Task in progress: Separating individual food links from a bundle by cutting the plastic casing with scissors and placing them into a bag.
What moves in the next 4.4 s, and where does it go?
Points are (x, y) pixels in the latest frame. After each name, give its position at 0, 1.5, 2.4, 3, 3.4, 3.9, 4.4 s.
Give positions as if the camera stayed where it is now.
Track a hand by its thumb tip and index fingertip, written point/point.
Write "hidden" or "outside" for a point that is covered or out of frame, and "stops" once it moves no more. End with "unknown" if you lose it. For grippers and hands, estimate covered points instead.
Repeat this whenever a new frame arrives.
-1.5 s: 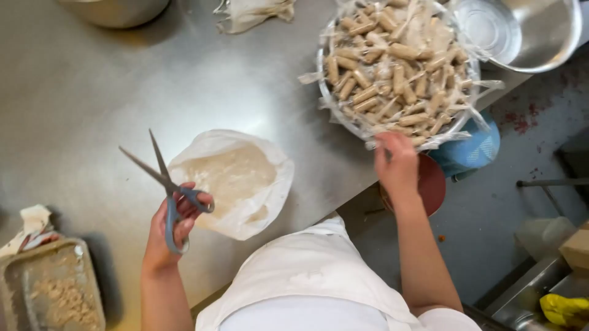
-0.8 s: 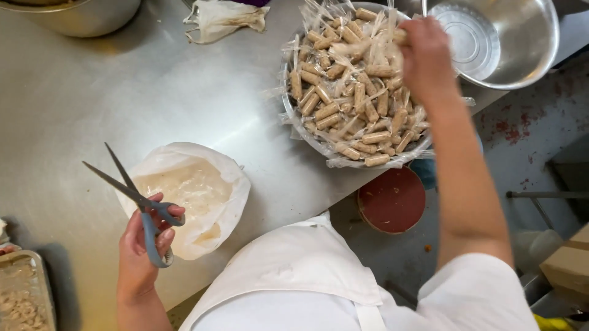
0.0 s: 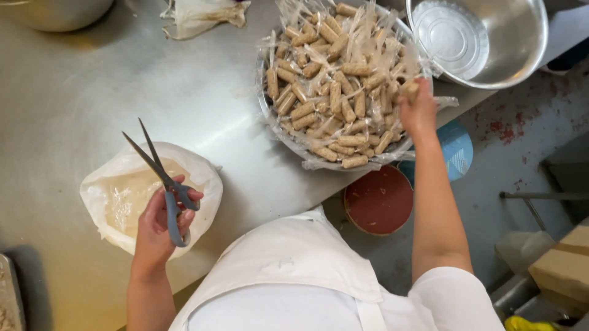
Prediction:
gray-handled scissors: (168, 183) (209, 202) (160, 249) (156, 256) (164, 254) (161, 263) (124, 268)
bunch of plastic-wrapped sausage links: (410, 90) (359, 57) (165, 183) (169, 194) (164, 206) (180, 203) (176, 192)
left hand: (195, 214)/(179, 178) (233, 222)/(216, 201) (173, 271)/(167, 266) (165, 277)/(165, 277) (175, 278)/(173, 275) (170, 290)/(173, 286) (138, 287)/(143, 286)
right hand: (399, 99)/(413, 82) (348, 82)/(356, 53) (174, 203)/(154, 177) (180, 211)/(162, 191) (175, 224)/(158, 202) (194, 216)/(182, 199) (185, 214)/(175, 191)

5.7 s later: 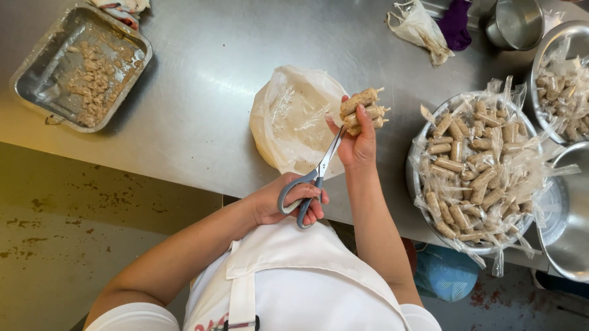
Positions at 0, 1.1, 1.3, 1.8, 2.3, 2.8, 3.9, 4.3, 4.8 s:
gray-handled scissors: (320, 172) (314, 174) (313, 172) (304, 168) (297, 166) (306, 174) (342, 122) (373, 124) (385, 132)
bunch of plastic-wrapped sausage links: (363, 111) (357, 113) (352, 114) (350, 118) (345, 122) (361, 120) (581, 199) (559, 197) (559, 197)
bunch of plastic-wrapped sausage links: hidden hidden hidden hidden hidden hidden hidden (522, 203) (560, 199)
left hand: (323, 190)/(324, 203) (318, 197)/(315, 204) (318, 195)/(314, 204) (310, 187)/(309, 197) (303, 180)/(300, 191) (309, 199)/(304, 203) (349, 139)/(343, 145) (381, 142)/(371, 149) (391, 149)/(381, 162)
right hand: (360, 107)/(359, 98) (362, 108)/(352, 99) (358, 111)/(348, 102) (348, 113)/(344, 107) (339, 116)/(342, 112) (375, 111)/(362, 107) outside (518, 206)/(516, 204) (554, 203)/(565, 198)

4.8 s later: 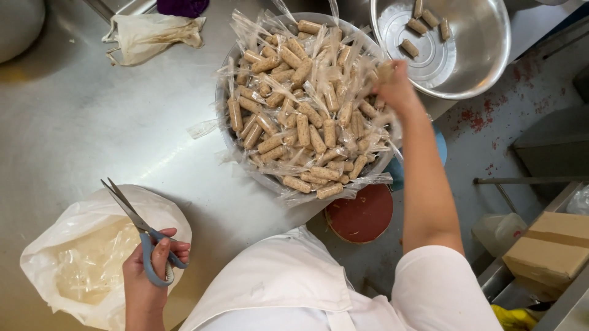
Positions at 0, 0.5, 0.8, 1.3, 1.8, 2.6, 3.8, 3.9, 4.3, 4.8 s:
gray-handled scissors: (145, 230) (165, 234) (160, 242) (160, 241) (136, 292) (124, 328) (124, 322) (126, 328) (126, 330) outside
bunch of plastic-wrapped sausage links: (383, 75) (356, 103) (357, 114) (379, 119) (327, 116) (144, 246) (147, 258) (152, 247) (157, 239) (81, 263)
left hand: (166, 237)/(180, 246) (183, 243)/(191, 238) (180, 249)/(188, 244) (180, 248)/(187, 242) (159, 303)/(153, 288) outside outside outside outside outside
right hand: (380, 86)/(386, 68) (339, 117)/(362, 97) (348, 138)/(359, 111) (376, 123)/(369, 99) (308, 128)/(321, 106) (148, 272)/(138, 243) (160, 269)/(142, 251) (168, 255)/(148, 238) (174, 240)/(154, 233) (87, 276)/(84, 273)

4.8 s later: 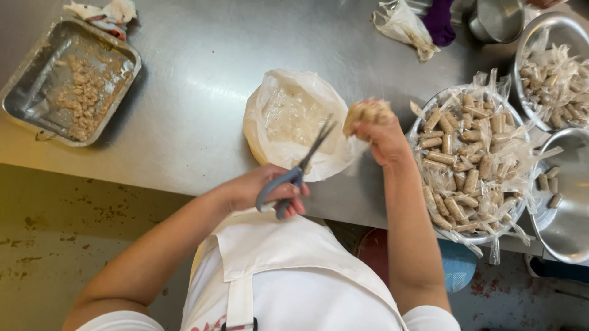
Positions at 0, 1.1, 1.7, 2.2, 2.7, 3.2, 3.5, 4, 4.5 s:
gray-handled scissors: (300, 169) (318, 167) (314, 167) (311, 167) (308, 157) (356, 92) (329, 82) (262, 69) (270, 67)
white plastic bag: (298, 124) (298, 124) (298, 124) (298, 124) (298, 124) (298, 124) (302, 132) (301, 130) (300, 137)
bunch of plastic-wrapped sausage links: (368, 114) (363, 114) (360, 121) (355, 126) (458, 143) hidden hidden hidden hidden
left hand: (303, 190)/(305, 197) (321, 185)/(319, 195) (320, 186)/(315, 194) (316, 187)/(314, 196) (313, 173)/(308, 184) (344, 112)/(334, 110) (313, 106)/(310, 76) (268, 97)/(261, 73) (267, 97)/(260, 68)
right hand: (352, 123)/(363, 120) (364, 108)/(363, 97) (360, 114)/(359, 107) (347, 118)/(360, 117) (478, 137)/(466, 136) (361, 140)/(371, 117) (346, 123)/(346, 116) (354, 101)/(368, 85) (274, 176)/(271, 158)

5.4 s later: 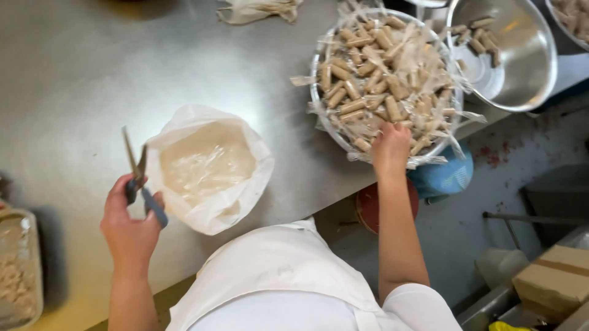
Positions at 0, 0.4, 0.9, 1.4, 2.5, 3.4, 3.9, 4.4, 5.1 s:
gray-handled scissors: (140, 181) (193, 171) (245, 165) (274, 160) (279, 154) (300, 164) (238, 204) (231, 208) (232, 213)
bunch of plastic-wrapped sausage links: hidden (426, 109) (409, 77) (474, 82) (500, 33) (385, 58) (255, 138) (242, 151) (241, 159)
left hand: (156, 197)/(134, 178) (205, 186)/(189, 165) (250, 181)/(240, 158) (274, 173)/(269, 154) (266, 173)/(274, 145) (319, 187)/(301, 172) (253, 225)/(240, 225) (244, 233)/(235, 231) (244, 239)/(235, 237)
right hand: (384, 136)/(379, 127) (412, 116)/(419, 118) (408, 94)/(403, 85) (470, 85)/(466, 88) (486, 47)/(494, 32) (363, 73)/(372, 63) (259, 158)/(249, 135) (251, 174)/(242, 152) (248, 179)/(241, 160)

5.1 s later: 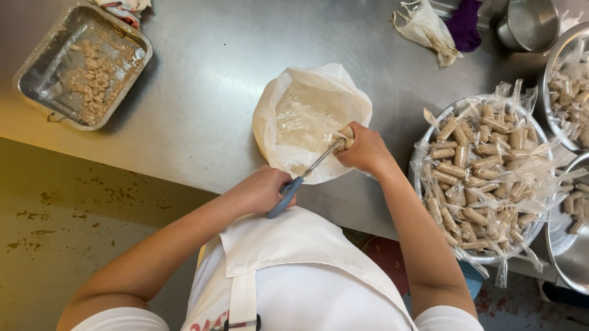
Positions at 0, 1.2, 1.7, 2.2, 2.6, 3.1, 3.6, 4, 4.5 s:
gray-handled scissors: (303, 176) (334, 185) (330, 183) (325, 181) (327, 171) (318, 170) (313, 173) (310, 170) (299, 153)
bunch of plastic-wrapped sausage links: (343, 140) (392, 115) (389, 121) (385, 121) (372, 129) (369, 128) (361, 131) (363, 137) outside
left hand: (299, 203)/(288, 195) (332, 206)/(332, 218) (330, 203)/(331, 216) (325, 200)/(324, 211) (329, 188)/(328, 201) (320, 190)/(316, 200) (315, 190)/(312, 200) (312, 184)/(312, 194) (301, 168)/(304, 176)
right hand: (337, 160)/(340, 140) (395, 110)/(404, 100) (395, 115)/(407, 106) (392, 115)/(394, 106) (378, 125)/(380, 111) (377, 121)/(377, 112) (365, 125)/(365, 116) (368, 131)/(371, 123) (559, 189)/(558, 190)

